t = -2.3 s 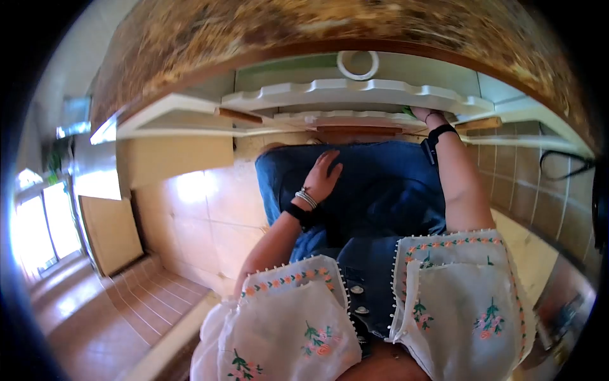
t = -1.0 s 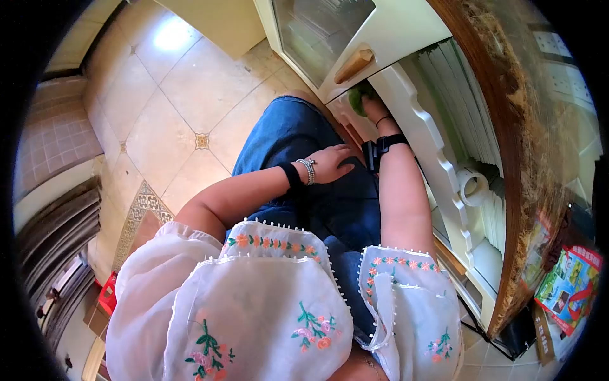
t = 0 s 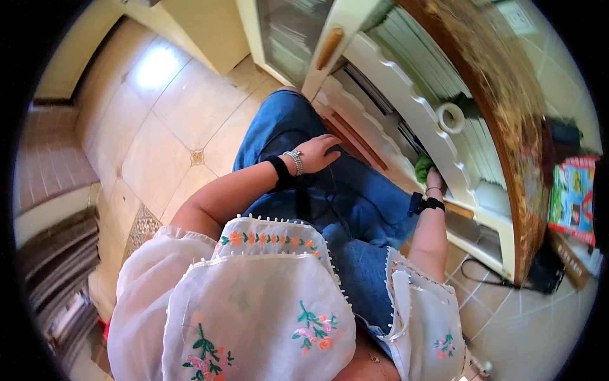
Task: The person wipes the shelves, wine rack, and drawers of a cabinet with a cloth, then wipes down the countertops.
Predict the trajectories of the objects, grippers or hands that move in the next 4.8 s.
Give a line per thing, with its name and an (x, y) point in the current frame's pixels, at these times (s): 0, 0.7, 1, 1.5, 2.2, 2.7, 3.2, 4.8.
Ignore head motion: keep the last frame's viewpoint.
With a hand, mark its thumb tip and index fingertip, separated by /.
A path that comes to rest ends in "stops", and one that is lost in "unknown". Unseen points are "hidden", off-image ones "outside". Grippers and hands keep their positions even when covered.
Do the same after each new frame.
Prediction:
green cleaning cloth: (422, 169) (420, 166) (403, 155) (527, 116) (488, 86) (486, 71) (492, 84) (515, 162)
left hand: (335, 153)/(339, 139) (395, 164)/(398, 153) (389, 129)/(388, 126) (517, 74)/(515, 56) (510, 379)/(535, 375) outside outside (518, 182)/(527, 162)
right hand: (433, 159)/(433, 157) (418, 172)/(423, 156) (434, 168)/(422, 150) (545, 150)/(551, 138) (513, 101)/(512, 94) (513, 108)/(510, 103) (511, 104)/(509, 98) (529, 187)/(525, 180)

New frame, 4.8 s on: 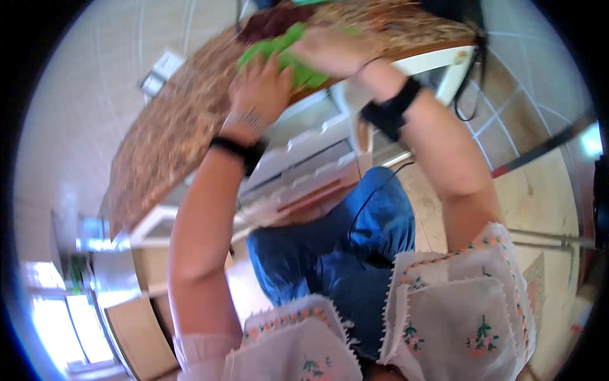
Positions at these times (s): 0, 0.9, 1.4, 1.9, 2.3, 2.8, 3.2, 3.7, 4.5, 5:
green cleaning cloth: (288, 57) (339, 62) (273, 84) (188, 122) (153, 152) (137, 171) (137, 168) (161, 148) (394, 14) outside
left hand: (308, 54)/(293, 36) (314, 62)/(305, 49) (254, 98)/(241, 81) (205, 143)/(180, 134) (176, 167)/(150, 161) (150, 187)/(129, 173) (150, 189)/(133, 173) (168, 175)/(155, 152) (420, 36)/(390, 16) (425, 19)/(405, 4)
right hand: (319, 32)/(325, 32) (333, 37)/(343, 37) (272, 62)/(280, 50) (196, 116)/(202, 93) (168, 163)/(154, 131) (149, 187)/(136, 159) (148, 189)/(138, 159) (178, 164)/(163, 137) (417, 23)/(402, 10) (423, 8)/(420, 1)

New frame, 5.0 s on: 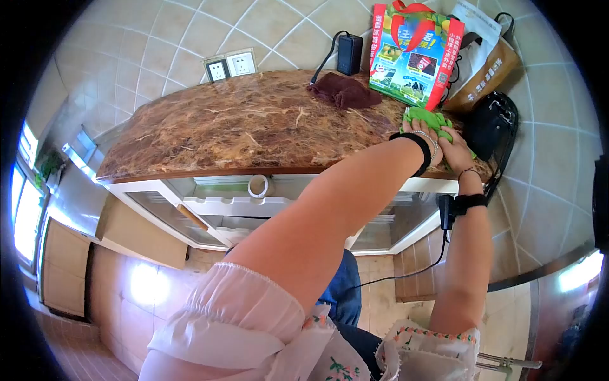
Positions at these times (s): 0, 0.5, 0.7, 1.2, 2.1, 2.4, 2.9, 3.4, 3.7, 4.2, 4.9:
green cleaning cloth: (429, 123) (425, 129) (420, 132) (366, 132) (252, 131) (287, 133) (376, 131) (359, 129) (284, 130) (152, 153) (140, 145)
left hand: (434, 147)/(426, 126) (428, 156)/(421, 132) (419, 162)/(414, 136) (361, 165)/(357, 134) (241, 168)/(236, 140) (277, 168)/(275, 138) (382, 166)/(382, 138) (362, 168)/(367, 141) (283, 166)/(278, 138) (150, 171)/(149, 154) (135, 157)/(136, 149)
right hand: (439, 136)/(442, 126) (435, 147)/(442, 137) (427, 153)/(436, 140) (364, 149)/(378, 132) (247, 163)/(258, 145) (289, 164)/(298, 146) (392, 164)/(399, 144) (379, 160)/(386, 137) (299, 150)/(304, 128) (159, 163)/(162, 145) (145, 152)/(152, 139)

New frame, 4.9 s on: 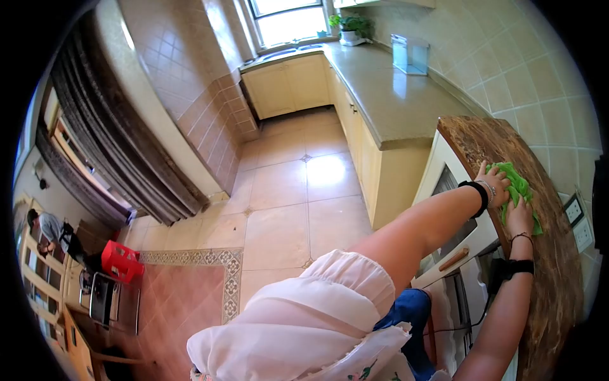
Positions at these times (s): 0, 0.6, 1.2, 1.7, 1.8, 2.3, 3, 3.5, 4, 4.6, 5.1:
green cleaning cloth: (516, 189) (522, 212) (524, 212) (541, 226) (541, 229) (524, 216) (524, 222) (525, 197) (530, 194) (521, 191) (504, 165)
right hand: (513, 200)/(521, 196) (519, 224)/(526, 217) (521, 221)/(528, 217) (520, 219)/(523, 221) (522, 224)/(523, 226) (526, 235)/(533, 228) (553, 256)/(564, 240) (518, 212)/(525, 201) (518, 243)/(525, 207) (517, 223)/(525, 200) (504, 187)/(506, 167)

